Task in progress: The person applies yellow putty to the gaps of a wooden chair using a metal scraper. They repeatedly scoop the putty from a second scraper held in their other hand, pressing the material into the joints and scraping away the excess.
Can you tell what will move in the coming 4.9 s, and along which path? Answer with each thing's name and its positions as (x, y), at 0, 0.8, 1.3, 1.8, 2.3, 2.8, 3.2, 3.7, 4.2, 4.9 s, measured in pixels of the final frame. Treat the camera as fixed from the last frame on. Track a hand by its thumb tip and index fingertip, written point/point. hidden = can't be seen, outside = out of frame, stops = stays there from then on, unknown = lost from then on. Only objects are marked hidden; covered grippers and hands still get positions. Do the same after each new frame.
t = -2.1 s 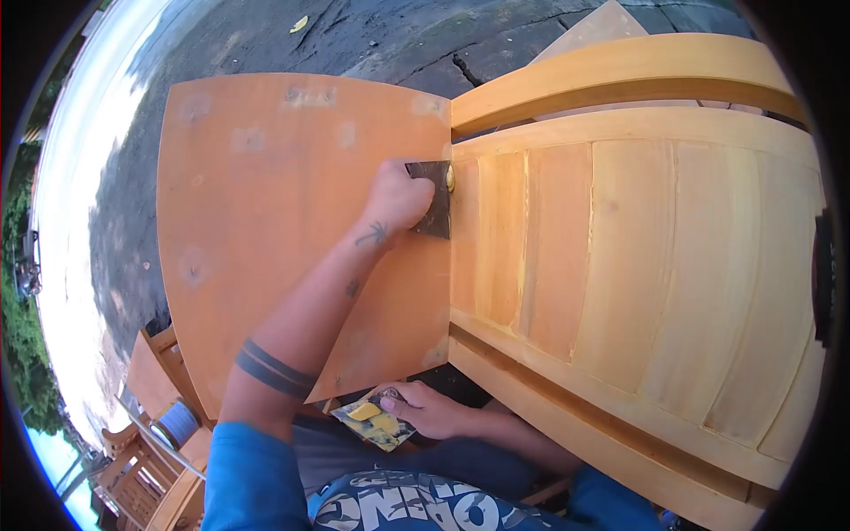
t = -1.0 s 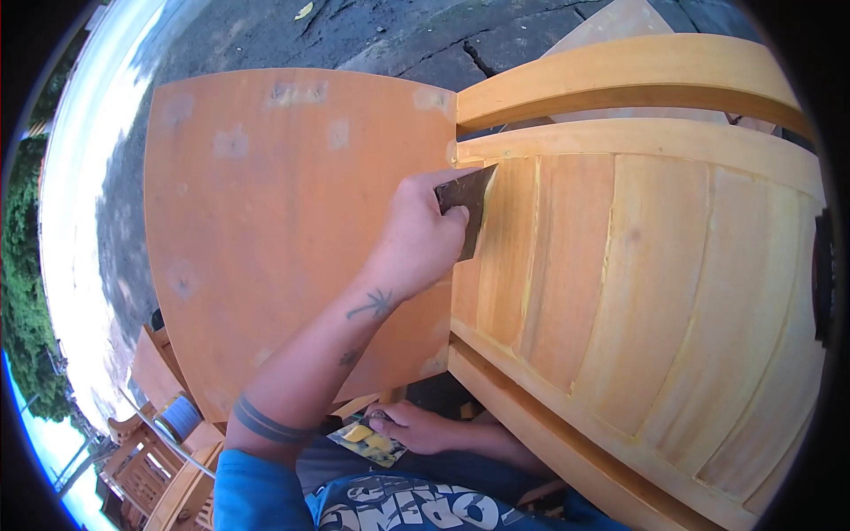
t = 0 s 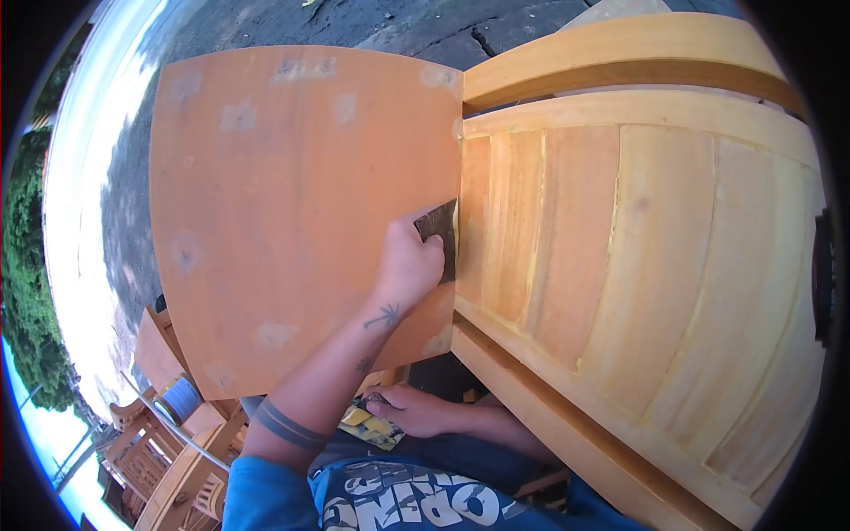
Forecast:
dark metal scraper: (440, 239) (439, 258) (447, 211) (456, 194) (453, 186) (458, 272) (451, 278) (459, 313) (436, 291) (433, 257)
metal scraper covered in yellow putty: (373, 422) (376, 426) (373, 427) (370, 428) (371, 426) (381, 437) (385, 436) (391, 441) (381, 434) (378, 428)
left hand: (444, 236)/(454, 211) (441, 259)/(449, 236) (445, 208)/(449, 197) (462, 182)/(468, 174) (457, 176)/(470, 162) (462, 284)/(467, 256) (455, 288)/(460, 265) (458, 323)/(467, 289) (446, 292)/(452, 269) (439, 254)/(446, 233)

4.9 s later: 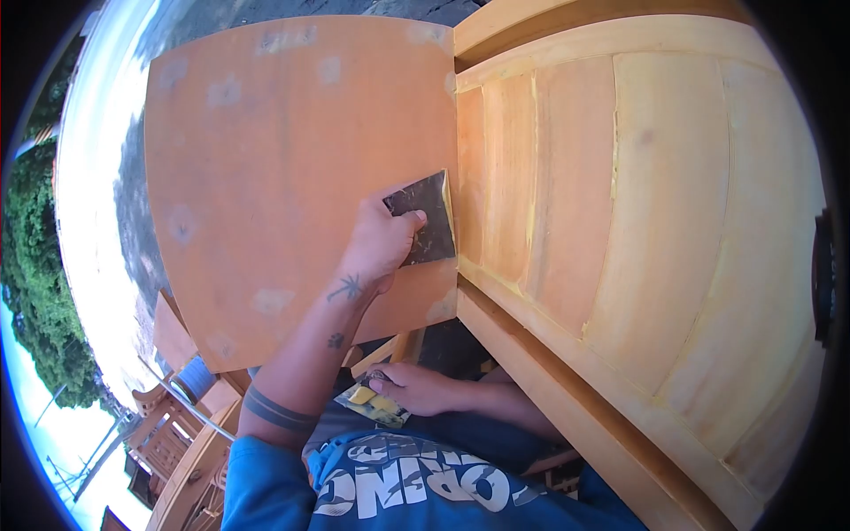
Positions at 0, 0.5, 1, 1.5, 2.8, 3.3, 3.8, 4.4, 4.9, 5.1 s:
dark metal scraper: (424, 219) (448, 193) (446, 164) (434, 259) (249, 481) (261, 499) outside (276, 491) (289, 487) (302, 485)
metal scraper covered in yellow putty: (376, 400) (376, 397) (376, 397) (382, 404) (413, 405) (383, 501) (363, 528) outside (367, 529) outside
left hand: (429, 215)/(437, 195) (453, 185)/(461, 166) (450, 164)/(460, 148) (436, 259)/(440, 231) (265, 481)/(249, 479) (250, 504)/(253, 488) outside (284, 501)/(256, 483) (295, 476)/(285, 512) (300, 480)/(298, 507)
right hand: (370, 382)/(368, 377) (371, 377)/(369, 374) (372, 376)/(366, 373) (371, 382)/(375, 384) (453, 394)/(426, 376) (439, 526)/(406, 496) outside/(381, 526) outside outside/(393, 529) outside/(378, 530)

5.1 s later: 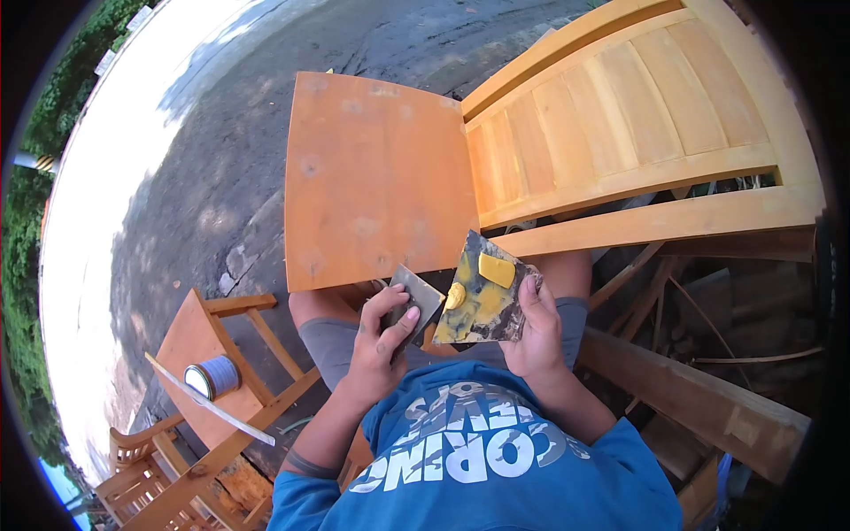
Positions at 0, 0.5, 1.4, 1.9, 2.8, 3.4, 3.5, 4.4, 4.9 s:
dark metal scraper: (416, 304) (399, 326) (431, 176) (450, 134) (462, 138) (496, 112) (510, 101) (427, 237) (431, 198)
metal scraper covered in yellow putty: (486, 293) (474, 346) (485, 288) (453, 256) (453, 258) (451, 264) (453, 263) (509, 223) (518, 255)
left hand: (397, 338)/(418, 310) (402, 324)/(386, 309) (429, 172)/(436, 159) (451, 123)/(456, 118) (467, 130)/(467, 128) (499, 103)/(502, 101) (515, 93)/(517, 92) (417, 264)/(433, 224) (424, 200)/(418, 183)
right hand: (531, 276)/(499, 263) (512, 302)/(483, 303) (501, 258)/(489, 268) (459, 238)/(452, 255) (457, 243)/(447, 253) (456, 246)/(449, 257) (457, 243)/(449, 253) (538, 209)/(514, 200) (543, 238)/(523, 233)

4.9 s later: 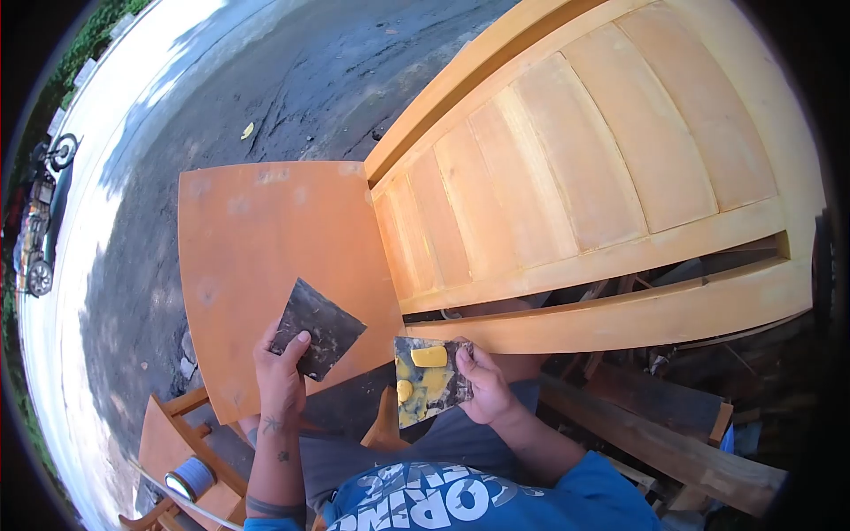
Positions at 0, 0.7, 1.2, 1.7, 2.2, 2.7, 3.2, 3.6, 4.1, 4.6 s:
dark metal scraper: (317, 329) (471, 172) (451, 172) (474, 183) (473, 191) (499, 173) (474, 180) (482, 205) (487, 272) (495, 271)
metal scraper covered in yellow putty: (432, 377) (385, 392) (382, 394) (382, 394) (380, 395) (380, 395) (382, 394) (381, 394) (408, 404) (405, 404)
left hand: (307, 336)/(300, 311) (449, 186)/(465, 163) (454, 153)/(449, 140) (470, 179)/(471, 170) (474, 185)/(475, 171) (498, 172)/(497, 165) (475, 173)/(475, 168) (489, 210)/(487, 199) (467, 313)/(520, 273) (487, 310)/(529, 271)
right hand: (461, 350)/(436, 346) (389, 366)/(377, 370) (383, 370)/(373, 373) (382, 368)/(373, 374) (382, 369)/(374, 376) (380, 371)/(371, 377) (384, 368)/(374, 373) (382, 366)/(377, 377) (394, 363)/(382, 364) (401, 363)/(382, 353)

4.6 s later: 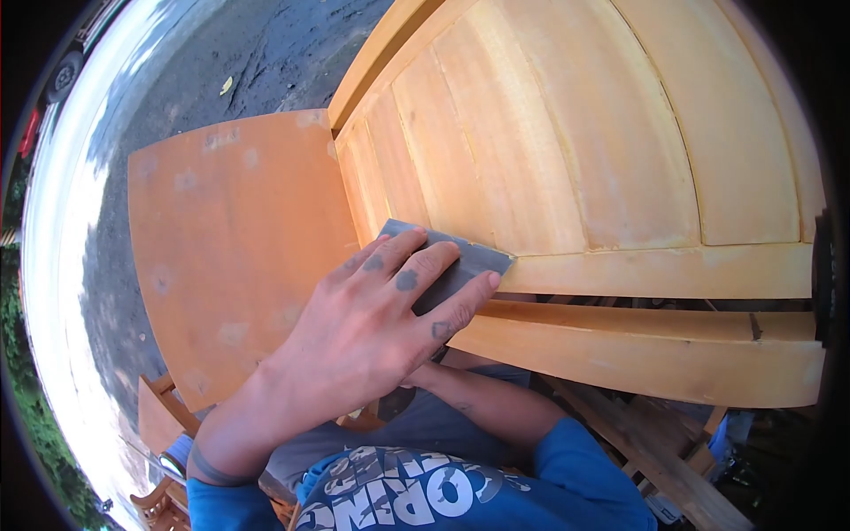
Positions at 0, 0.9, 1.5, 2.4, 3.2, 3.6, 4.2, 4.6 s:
dark metal scraper: (448, 268) (408, 268) (365, 262) (271, 325) (335, 90) (360, 108) (359, 196) (361, 246)
metal scraper covered in yellow putty: (360, 400) (355, 399) (344, 382) (370, 362) (348, 376) stops
left hand: (435, 324)/(499, 273) (398, 313)/(452, 272) (352, 296)/(393, 267) (272, 342)/(267, 314) (335, 108)/(338, 83) (354, 123)/(366, 110) (359, 211)/(377, 189) (369, 257)/(388, 229)
right hand: (353, 354)/(336, 339) (343, 355)/(332, 343) (340, 351)/(333, 353) (409, 339)/(377, 329) (359, 347)/(351, 354) stops

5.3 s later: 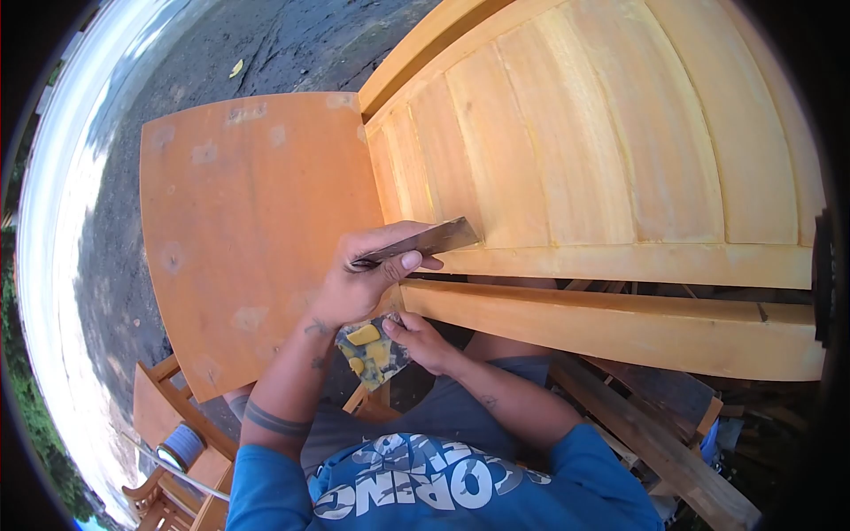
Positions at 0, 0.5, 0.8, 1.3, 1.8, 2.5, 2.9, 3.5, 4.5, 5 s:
dark metal scraper: (422, 244) (328, 423) (339, 435) (275, 379) (312, 453) (266, 336) (383, 107) (415, 132) (442, 120) (390, 170)
metal scraper covered in yellow putty: (373, 349) (388, 323) (378, 347) (381, 339) (389, 337) (396, 340) (367, 355) stops
left hand: (414, 257)/(432, 232) (341, 445)/(329, 432) (335, 438)/(350, 452) (262, 402)/(269, 365) (331, 470)/(311, 457) (262, 350)/(270, 327) (385, 127)/(391, 118) (405, 146)/(407, 131) (391, 132)/(437, 120) (355, 192)/(400, 171)
right hand: (385, 321)/(375, 327) (428, 295)/(391, 289) (416, 312)/(371, 307) (418, 312)/(382, 297) (427, 309)/(388, 292) (433, 309)/(400, 300) (379, 324)/(367, 331) (380, 318)/(367, 326) (374, 320)/(362, 327) (374, 323)/(363, 328)

